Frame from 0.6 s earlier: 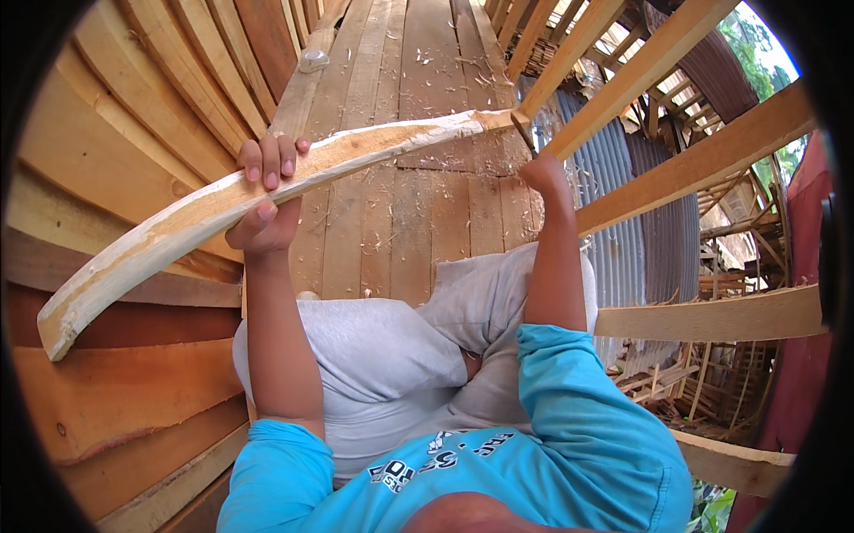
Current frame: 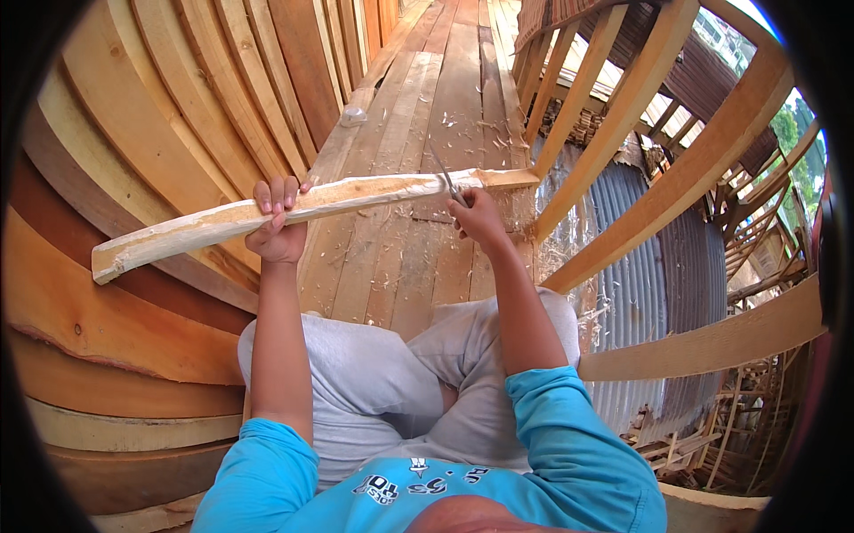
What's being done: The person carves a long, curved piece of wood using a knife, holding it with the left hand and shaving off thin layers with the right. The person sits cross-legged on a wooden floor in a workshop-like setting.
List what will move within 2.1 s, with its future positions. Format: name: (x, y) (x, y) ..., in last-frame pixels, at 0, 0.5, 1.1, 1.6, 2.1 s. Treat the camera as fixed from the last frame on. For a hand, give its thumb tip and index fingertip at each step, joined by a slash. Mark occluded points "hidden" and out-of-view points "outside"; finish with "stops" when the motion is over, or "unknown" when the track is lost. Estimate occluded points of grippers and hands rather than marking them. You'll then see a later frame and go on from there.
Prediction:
carving knife: (448, 183) (467, 172) (473, 175) (422, 181) (444, 171)
left hand: (280, 219)/(263, 210) (289, 220)/(268, 208) (273, 207)/(262, 197) (260, 199)/(259, 212) (252, 184)/(262, 201)
right hand: (449, 199)/(455, 202) (447, 185)/(448, 203) (435, 181)/(450, 193) (432, 203)/(439, 205) (442, 193)/(438, 205)

